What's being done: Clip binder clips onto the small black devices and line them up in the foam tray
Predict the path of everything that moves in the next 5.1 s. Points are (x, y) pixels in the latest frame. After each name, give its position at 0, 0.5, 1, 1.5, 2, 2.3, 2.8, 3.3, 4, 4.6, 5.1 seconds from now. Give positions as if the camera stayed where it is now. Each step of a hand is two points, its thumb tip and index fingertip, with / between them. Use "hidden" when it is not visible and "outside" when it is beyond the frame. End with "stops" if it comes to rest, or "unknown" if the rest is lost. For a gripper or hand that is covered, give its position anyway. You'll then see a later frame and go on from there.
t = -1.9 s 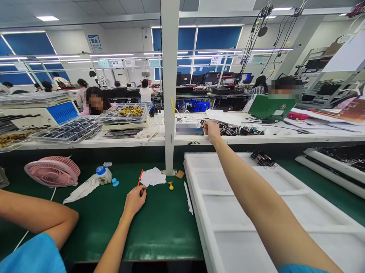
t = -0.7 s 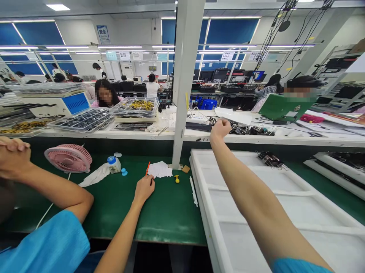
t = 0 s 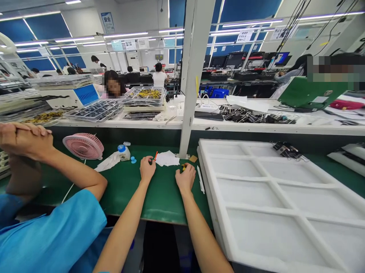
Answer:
left hand: (153, 161)/(154, 159) (164, 155)/(166, 155) (167, 157)/(169, 156) (168, 156)/(170, 156) (169, 158)/(171, 156) (169, 158)/(171, 155) (174, 153)/(174, 155) stops
right hand: (181, 170)/(183, 165) (167, 159)/(167, 161) (168, 153)/(167, 160) (169, 152)/(168, 158) (169, 154)/(169, 159) (169, 153)/(169, 159) (174, 150)/(175, 156) (177, 149)/(175, 158) stops

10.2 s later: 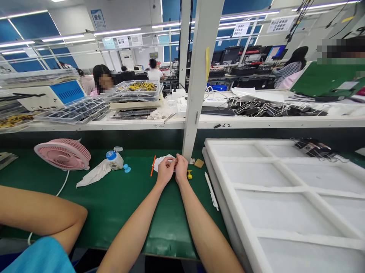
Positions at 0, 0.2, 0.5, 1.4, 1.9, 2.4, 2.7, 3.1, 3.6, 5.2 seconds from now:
left hand: (176, 159)/(175, 161) (176, 159)/(175, 161) (176, 159)/(175, 161) (176, 159)/(175, 161) (172, 160)/(174, 161) (174, 133)/(181, 145) (162, 129)/(169, 148) (165, 131)/(160, 154) (167, 126)/(156, 145) (163, 130)/(157, 147)

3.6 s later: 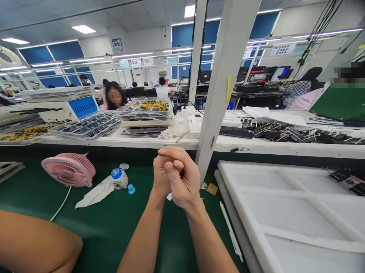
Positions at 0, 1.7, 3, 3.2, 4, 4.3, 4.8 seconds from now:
left hand: (188, 159)/(171, 175) (182, 161)/(170, 176) (196, 169)/(187, 180) (196, 170)/(185, 182) (191, 162)/(181, 179) (192, 159)/(184, 176) (193, 156)/(188, 174)
right hand: (166, 164)/(159, 155) (162, 176)/(152, 163) (201, 179)/(190, 175) (201, 175)/(193, 177) (190, 172)/(178, 161) (189, 168)/(179, 159) (191, 164)/(174, 153)

